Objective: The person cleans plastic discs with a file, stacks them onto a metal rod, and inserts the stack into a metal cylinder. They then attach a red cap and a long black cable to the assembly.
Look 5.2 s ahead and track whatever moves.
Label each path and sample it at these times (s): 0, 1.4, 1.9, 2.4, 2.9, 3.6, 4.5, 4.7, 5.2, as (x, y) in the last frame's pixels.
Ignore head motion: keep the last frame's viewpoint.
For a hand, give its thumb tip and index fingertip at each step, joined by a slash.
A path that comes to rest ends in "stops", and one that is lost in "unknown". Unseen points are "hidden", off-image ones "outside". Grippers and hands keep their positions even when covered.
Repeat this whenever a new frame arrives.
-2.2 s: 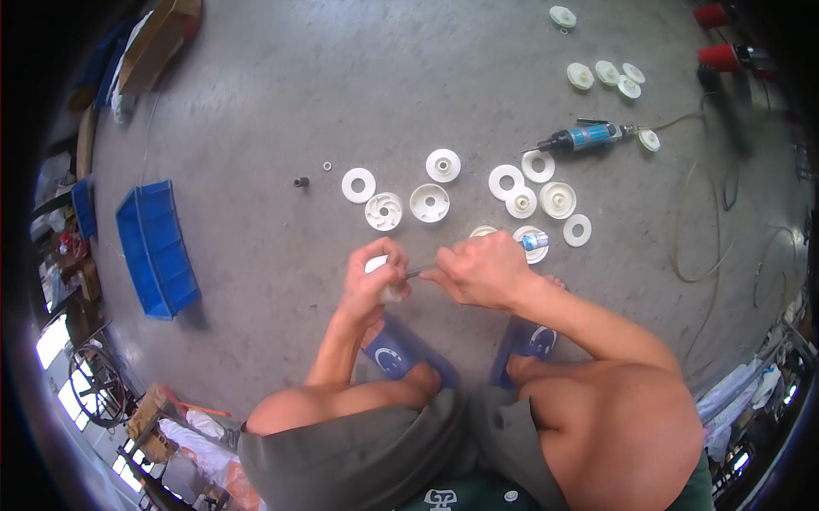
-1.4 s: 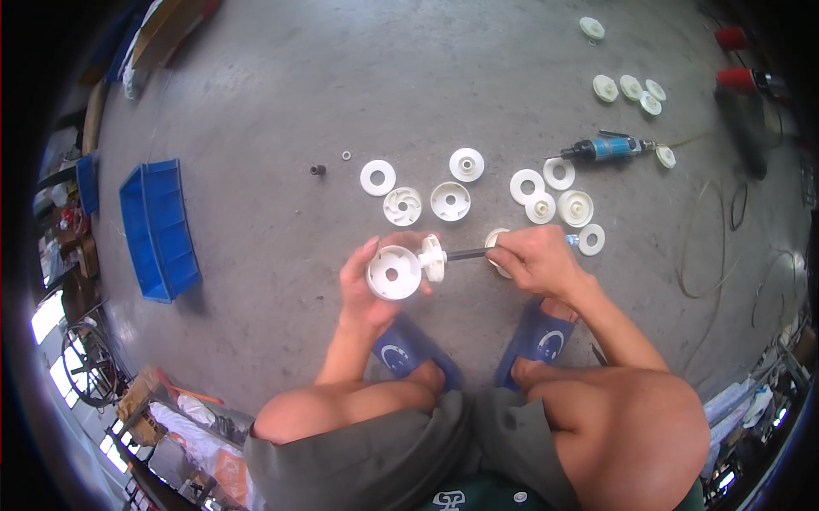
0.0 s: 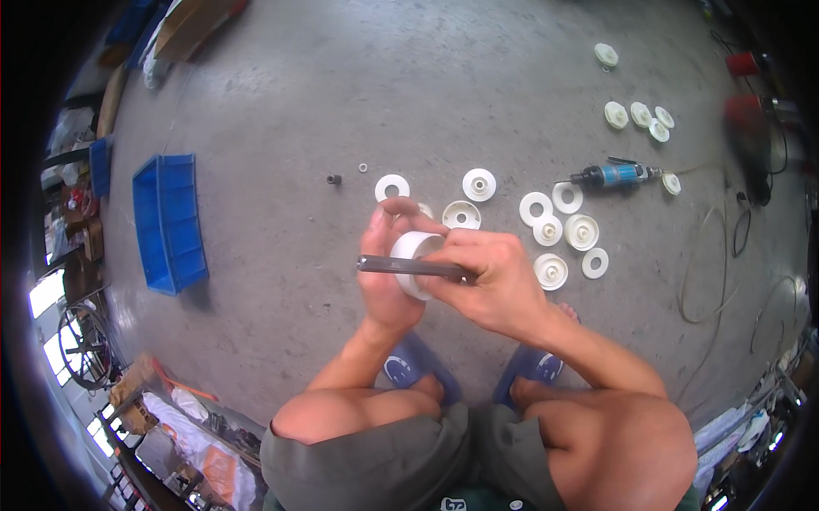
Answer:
metal hex rod with coupling end: (448, 270) (497, 246) (432, 280) (483, 245) (473, 248) (475, 238) (563, 215) (538, 225) (523, 270)
white plastic diffuser cup: (417, 264) (391, 269) (413, 276) (384, 276) (420, 292) (443, 284) (433, 259) (425, 272) (425, 272)
white plastic diffuser cup: (512, 264) (512, 264) (512, 264) (512, 264) (512, 264) (512, 264) (512, 264) (497, 265) (447, 264)
white plastic impeller disc: hidden hidden hidden hidden hidden hidden (513, 267) (499, 266) (452, 262)
left hand: (365, 214)/(414, 206) (337, 224)/(374, 222) (365, 228)/(401, 223) (304, 263)/(335, 213) (484, 364)/(373, 305) (488, 287)/(411, 230) (469, 288)/(450, 249) (510, 289)/(516, 251) (472, 274)/(449, 236)
right hand: (429, 283)/(424, 269) (468, 259)/(473, 248) (420, 290)/(424, 278) (447, 260)/(449, 259) (440, 287)/(429, 265) (442, 282)/(449, 254) (562, 222)/(560, 222) (541, 233)/(541, 230) (514, 276)/(516, 266)

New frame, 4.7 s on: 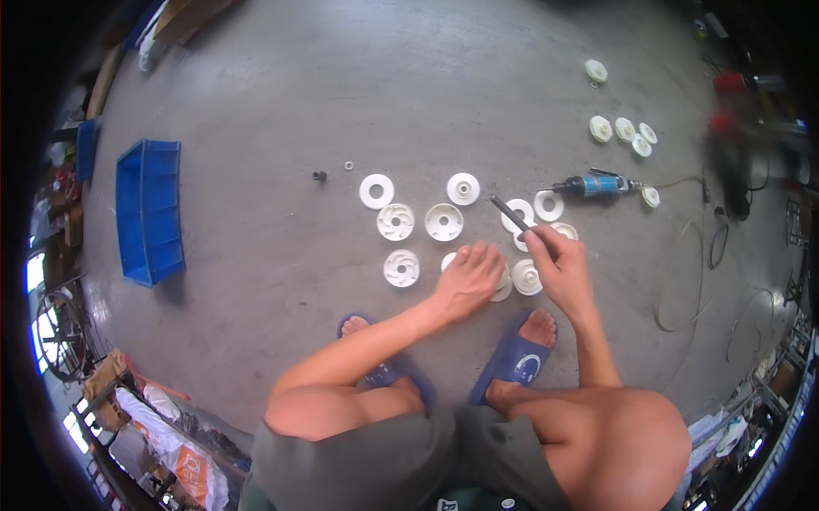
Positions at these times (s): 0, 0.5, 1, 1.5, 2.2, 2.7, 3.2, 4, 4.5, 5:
metal hex rod with coupling end: (525, 230) (509, 272) (510, 269) (496, 282) (467, 266) (494, 262) (588, 241) (509, 257) (503, 270) (511, 264)
white plastic diffuser cup: (484, 267) (440, 260) (432, 270) (418, 270) (394, 238) (384, 269) (498, 249) (454, 203) stops
white plastic diffuser cup: (563, 234) (563, 234) (563, 234) (563, 234) (563, 234) (563, 234) (563, 234) (429, 233) (449, 238) (473, 238)
white plastic impeller disc: (484, 269) (440, 261) hidden hidden hidden (432, 262) (445, 261) (470, 259) hidden hidden
left hand: (492, 293)/(500, 255) (459, 274)/(439, 236) (462, 299)/(450, 248) (440, 278)/(436, 269) (413, 222)/(411, 228) (373, 233)/(426, 226) (513, 255)/(514, 234) (447, 226)/(449, 227) (467, 251)/(460, 244) (488, 252)/(482, 240)
right hand: (528, 237)/(527, 236) (500, 277)/(502, 269) (500, 278)/(514, 275) (466, 289)/(486, 288) (436, 269)/(458, 274) (471, 271)/(483, 269) (556, 250)/(585, 229) (492, 262)/(511, 262) (499, 269)/(510, 281) (496, 264)/(503, 269)

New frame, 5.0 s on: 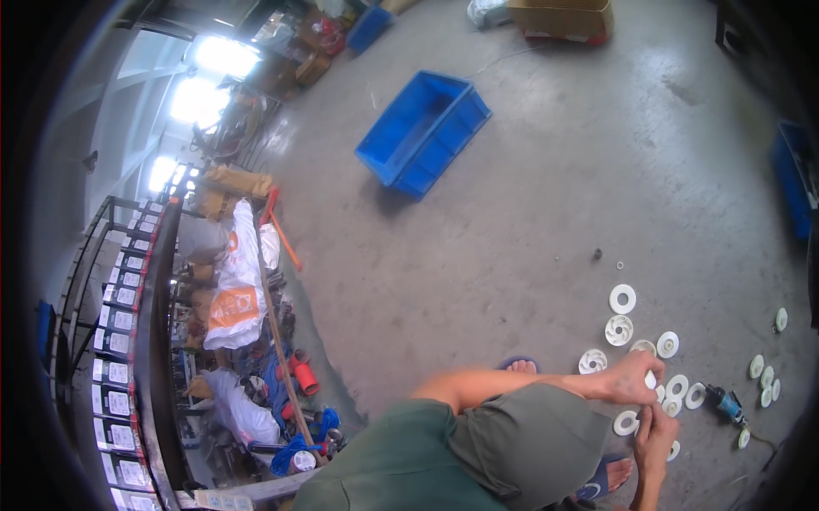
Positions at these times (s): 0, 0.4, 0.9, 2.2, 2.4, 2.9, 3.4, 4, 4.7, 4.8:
metal hex rod with coupling end: (653, 411) (653, 405) (655, 431) (640, 411) (619, 419) (613, 411) (655, 447) (771, 217) (793, 228) (789, 225)
white plastic diffuser cup: (650, 378) (648, 357) (645, 376) (678, 367) stops
white plastic diffuser cup: hidden hidden hidden (625, 357) (619, 372) (624, 366) (646, 389) (665, 397) stops
left hand: (652, 394)/(653, 383) (652, 363)/(653, 358) (643, 395)/(651, 383) (620, 371)/(617, 363) (610, 385)/(605, 378) (621, 366)/(617, 364) (633, 401)/(651, 386) (725, 310)/(738, 291) (785, 165)/(784, 155) (785, 166)/(786, 157)
right hand: (647, 405)/(644, 411) (649, 386)/(649, 397) (636, 433)/(665, 418) (624, 403)/(633, 411) (609, 404)/(608, 413) (605, 387)/(604, 400) (651, 437)/(648, 446) (767, 193)/(757, 211) (801, 205)/(795, 210) (797, 207)/(791, 212)

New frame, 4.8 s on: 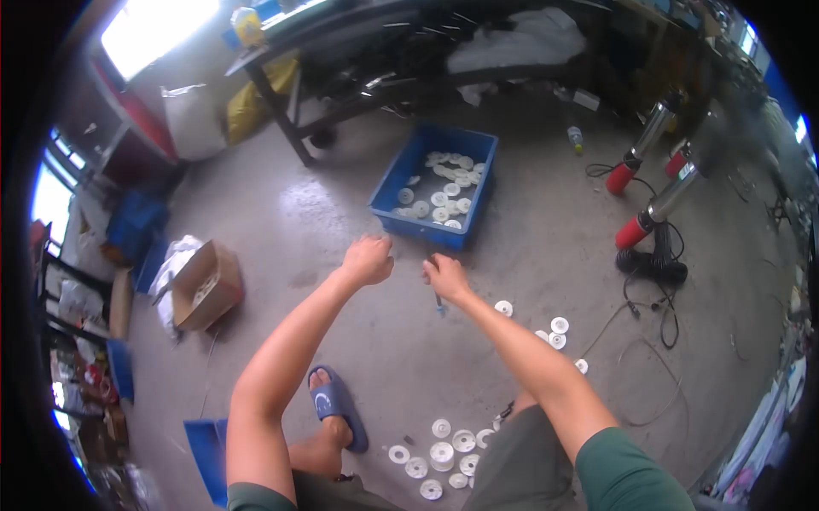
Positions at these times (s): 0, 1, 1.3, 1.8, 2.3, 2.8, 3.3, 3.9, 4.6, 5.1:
metal hex rod with coupling end: (435, 284) (438, 384) (421, 371) (383, 368) (360, 349) (368, 346) (393, 382) (388, 385) (375, 394) (374, 385)
blue plastic crate of white discs: (435, 184) (437, 246) (427, 276) stops
white plastic diffuser cup: (470, 465) (470, 465) (470, 465) (433, 408) (370, 345) (363, 343) (385, 378) (382, 383) (370, 391) (380, 387)
white plastic impeller disc: hidden hidden (418, 282) (418, 282) (418, 282) (421, 281) (418, 392) (413, 410) (399, 418) (379, 386)
left hand: (392, 263)/(389, 251) (387, 308)/(402, 284) (410, 386)/(418, 381) (375, 368)/(375, 365) (359, 353)/(366, 350) (353, 352)/(358, 351) (373, 379)/(380, 379) (367, 377)/(372, 377) (357, 383)/(360, 383) (368, 380)/(381, 385)
right hand: (429, 264)/(430, 271) (436, 375)/(439, 379) (417, 386)/(437, 385) (444, 409)/(445, 406) (392, 342)/(398, 335) (413, 287)/(423, 276) (404, 401)/(431, 381) (402, 415)/(427, 402) (378, 424)/(407, 411) (401, 459)/(411, 454)

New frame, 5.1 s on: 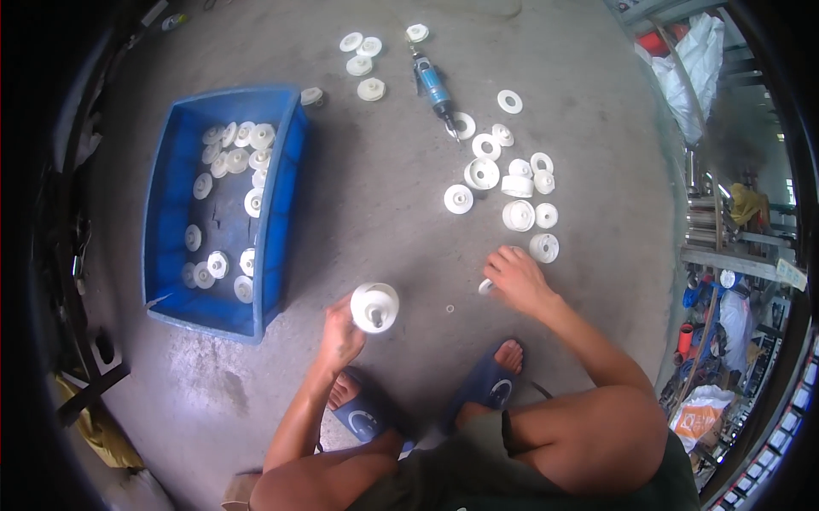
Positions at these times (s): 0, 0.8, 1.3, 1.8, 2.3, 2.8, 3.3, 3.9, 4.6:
metal hex rod with coupling end: (374, 316) (389, 292) (371, 295) (392, 284) (374, 297) (367, 292) (347, 293) (357, 301) (400, 274)
white plastic diffuser cup: (481, 174) (481, 174) (478, 165) (375, 291) (359, 296) hidden hidden (376, 287) (395, 275)
white plastic diffuser cup: (375, 307) (379, 283) (375, 290) hidden hidden hidden hidden hidden hidden
white plastic impeller disc: (218, 264) (218, 264) (218, 264) (218, 264) (215, 264) (349, 290) (346, 292) (367, 294) hidden
flat white plastic ring: (486, 286) (380, 284) hidden hidden hidden hidden hidden hidden hidden
left hand: (365, 325)/(374, 305) (395, 304)/(381, 268) (398, 283)/(386, 273) (406, 295)/(394, 267) (221, 273)/(207, 244) (368, 312)/(329, 283) (365, 314)/(350, 273) (380, 307)/(368, 282) (396, 278)/(395, 271)
right hand: (492, 290)/(487, 275) (396, 306)/(388, 289) (467, 174)/(491, 154) (400, 303)/(381, 277) (373, 305)/(365, 296) (366, 294)/(363, 281) (361, 299)/(357, 287) (526, 166)/(547, 156) (527, 155)/(538, 152)

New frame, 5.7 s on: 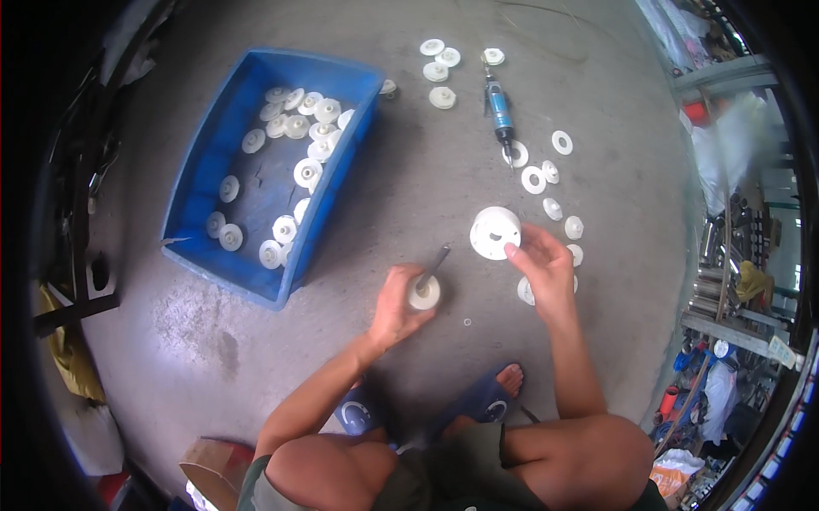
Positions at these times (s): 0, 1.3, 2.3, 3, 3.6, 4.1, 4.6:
metal hex rod with coupling end: (431, 270) (434, 286) (416, 329) (381, 306) (387, 314) (392, 321) (376, 309)
white plastic diffuser cup: (495, 233) (446, 279) (400, 317) (403, 293) (406, 303) (409, 310) (413, 304)
white plastic impeller disc: (229, 189) (229, 189) (213, 192) (366, 308) (376, 317) (383, 324) hidden
left hand: (431, 306)/(421, 270) (432, 313)/(426, 277) (235, 191)/(237, 168) (366, 336)/(396, 289) (388, 328)/(420, 293) (395, 330)/(408, 294) (396, 304)/(399, 305)
right hand: (508, 247)/(512, 228) (467, 300)/(471, 282) (417, 334)/(414, 320) (387, 317)/(380, 306) (386, 319)/(387, 305) (431, 303)/(431, 289) (559, 181)/(565, 171)

